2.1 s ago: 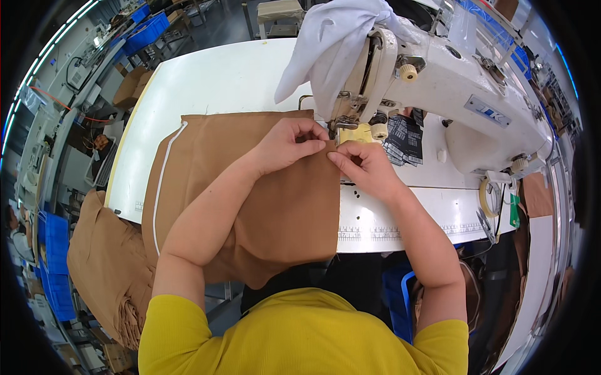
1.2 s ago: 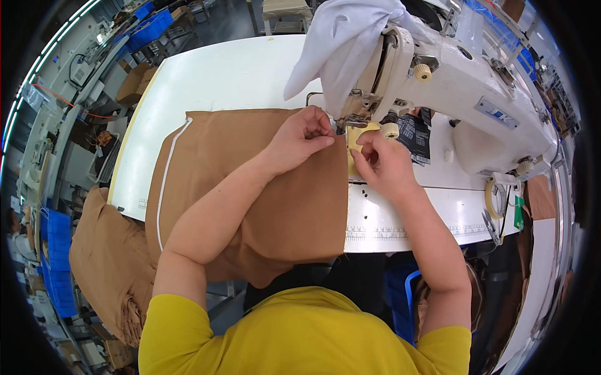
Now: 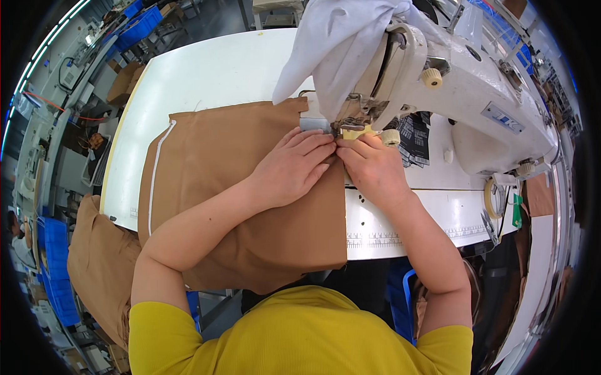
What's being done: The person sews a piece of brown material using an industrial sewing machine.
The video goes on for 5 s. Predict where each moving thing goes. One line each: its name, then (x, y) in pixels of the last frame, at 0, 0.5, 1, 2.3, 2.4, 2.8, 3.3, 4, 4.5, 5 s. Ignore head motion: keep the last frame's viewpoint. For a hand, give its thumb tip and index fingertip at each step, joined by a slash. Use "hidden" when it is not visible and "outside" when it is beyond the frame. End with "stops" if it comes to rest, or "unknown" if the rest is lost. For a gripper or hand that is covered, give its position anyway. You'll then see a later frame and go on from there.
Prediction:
brown fabric piece with white trim: (246, 190) (247, 190) (246, 191) (247, 190) (248, 189) (248, 189) (246, 197) (262, 207) (265, 206) (257, 201)
left hand: (324, 167)/(333, 146) (326, 165)/(340, 147) (326, 164)/(340, 144) (325, 167)/(338, 150) (324, 165)/(337, 148) (323, 160)/(337, 143) (324, 177)/(334, 140) (299, 280)/(314, 266) (308, 280)/(321, 272) (295, 284)/(305, 286)
right hand: (350, 161)/(345, 153) (375, 132)/(377, 127) (396, 115)/(393, 119) (350, 153)/(347, 144) (351, 152)/(348, 144) (349, 150)/(347, 142) (359, 145)/(358, 142) (324, 269)/(330, 259) (319, 284)/(325, 284) (309, 264)/(314, 241)

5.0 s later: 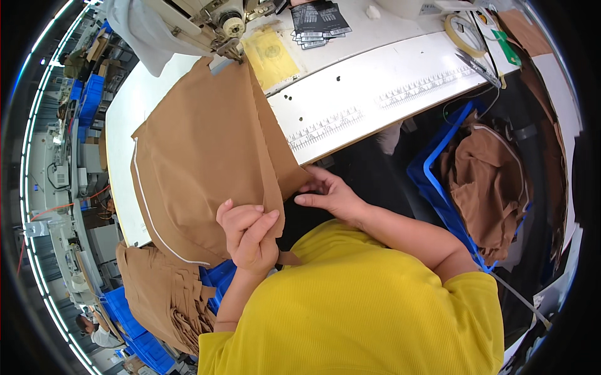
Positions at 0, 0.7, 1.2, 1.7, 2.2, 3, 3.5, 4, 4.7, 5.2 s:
brown fabric piece with white trim: (208, 157) (215, 166) (218, 164) (218, 166) (218, 166) (204, 167) (205, 163) (200, 158) (200, 163) (198, 165)
left hand: (274, 216)/(277, 214) (299, 221)/(307, 218) (302, 225)/(311, 223) (305, 223)/(311, 222) (308, 222)/(311, 222) (276, 206)/(274, 201) (191, 177)/(176, 159) (255, 164)/(243, 147) (305, 208)/(305, 185) (305, 210)/(309, 197)
right hand: (299, 194)/(299, 170) (309, 223)/(305, 217) (316, 225)/(306, 217) (317, 226)/(305, 217) (322, 224)/(306, 217) (313, 221)/(302, 215) (308, 220)/(301, 219) (316, 220)/(305, 217) (312, 220)/(309, 214) (281, 90)/(267, 77)

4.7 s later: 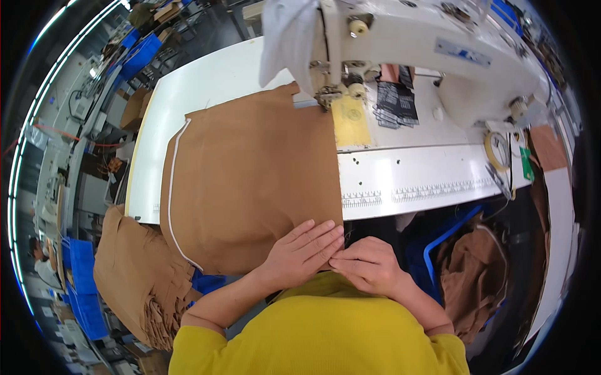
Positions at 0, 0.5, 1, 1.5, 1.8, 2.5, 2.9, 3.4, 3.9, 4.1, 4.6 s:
brown fabric piece with white trim: (252, 182) (249, 182) (251, 171) (251, 162) (249, 154) (242, 145) (239, 139) (239, 137) (237, 133) (237, 132) (236, 127)
left hand: (328, 256)/(338, 236) (331, 257)/(339, 247) (329, 236)/(336, 227) (328, 210)/(337, 200) (324, 193)/(337, 182) (323, 156)/(333, 143) (323, 145)/(331, 131) (321, 152)/(331, 140) (310, 138)/(324, 131) (310, 142)/(323, 135) (299, 126)/(320, 123)
right hand: (336, 267)/(337, 262) (345, 149)/(337, 133) (342, 146)/(335, 127) (341, 147)/(334, 127) (341, 146)/(333, 125) (344, 144)/(335, 126) (346, 144)/(339, 124) (349, 142)/(340, 132) (349, 138)/(342, 130) (347, 143)/(338, 134) (343, 130)/(334, 121)

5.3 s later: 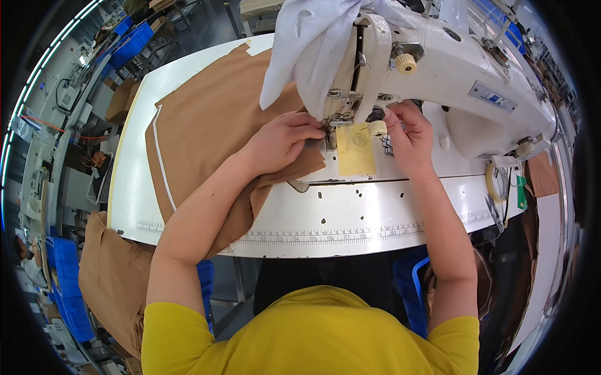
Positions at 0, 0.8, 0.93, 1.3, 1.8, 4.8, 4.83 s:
brown fabric piece with white trim: (225, 139) (223, 139) (224, 138) (226, 138) (210, 160) (239, 199) (240, 196)
left hand: (298, 138)/(321, 136) (300, 137)/(317, 133) (295, 125)/(310, 118) (301, 128)/(310, 112) (243, 133)/(235, 107) (327, 178)/(318, 165) (328, 177)/(319, 166)
right hand: (374, 116)/(377, 116) (379, 117)/(382, 125) (374, 124)/(380, 131) (364, 136)/(373, 141) (348, 166)/(358, 165) (346, 162)/(347, 160) (344, 159)/(344, 158)

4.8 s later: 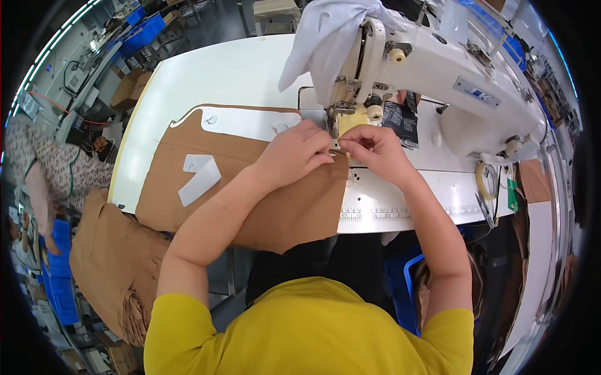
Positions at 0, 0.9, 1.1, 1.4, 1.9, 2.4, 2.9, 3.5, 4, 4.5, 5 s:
left hand: (327, 162)/(321, 150) (319, 159)/(320, 156) (320, 162)/(321, 158) (322, 165)/(325, 159) (321, 165)/(322, 161) (325, 161)/(324, 156) (324, 155)/(323, 150) (325, 156)/(322, 149) (331, 153)/(326, 148) (332, 149)/(327, 141) (323, 149)/(321, 141)
right hand: (343, 146)/(343, 147) (345, 160)/(344, 160) (344, 164)/(342, 163) (345, 166)/(342, 166) (341, 162)/(342, 169) (339, 168)/(343, 165) (333, 159)/(339, 157) (335, 150)/(335, 149) (336, 145)/(333, 144) (340, 147)/(334, 145) (338, 150)/(337, 147)

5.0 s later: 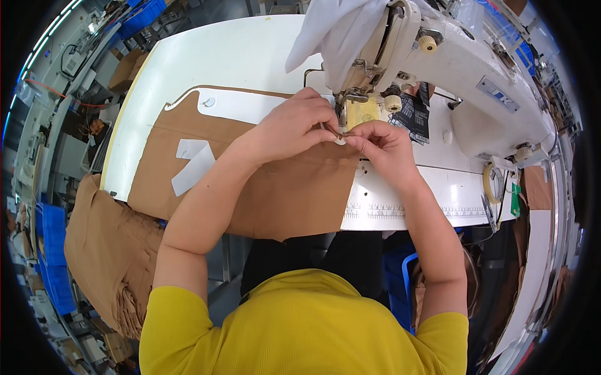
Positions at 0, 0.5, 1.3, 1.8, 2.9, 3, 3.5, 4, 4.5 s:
right hand: (349, 142)/(348, 138) (355, 136)/(355, 134) (353, 135)/(355, 134) (352, 140)/(351, 138) (354, 144)/(357, 139) (354, 146)/(357, 140) (354, 144)/(357, 139) (357, 144)/(362, 142) (354, 147)/(359, 146)

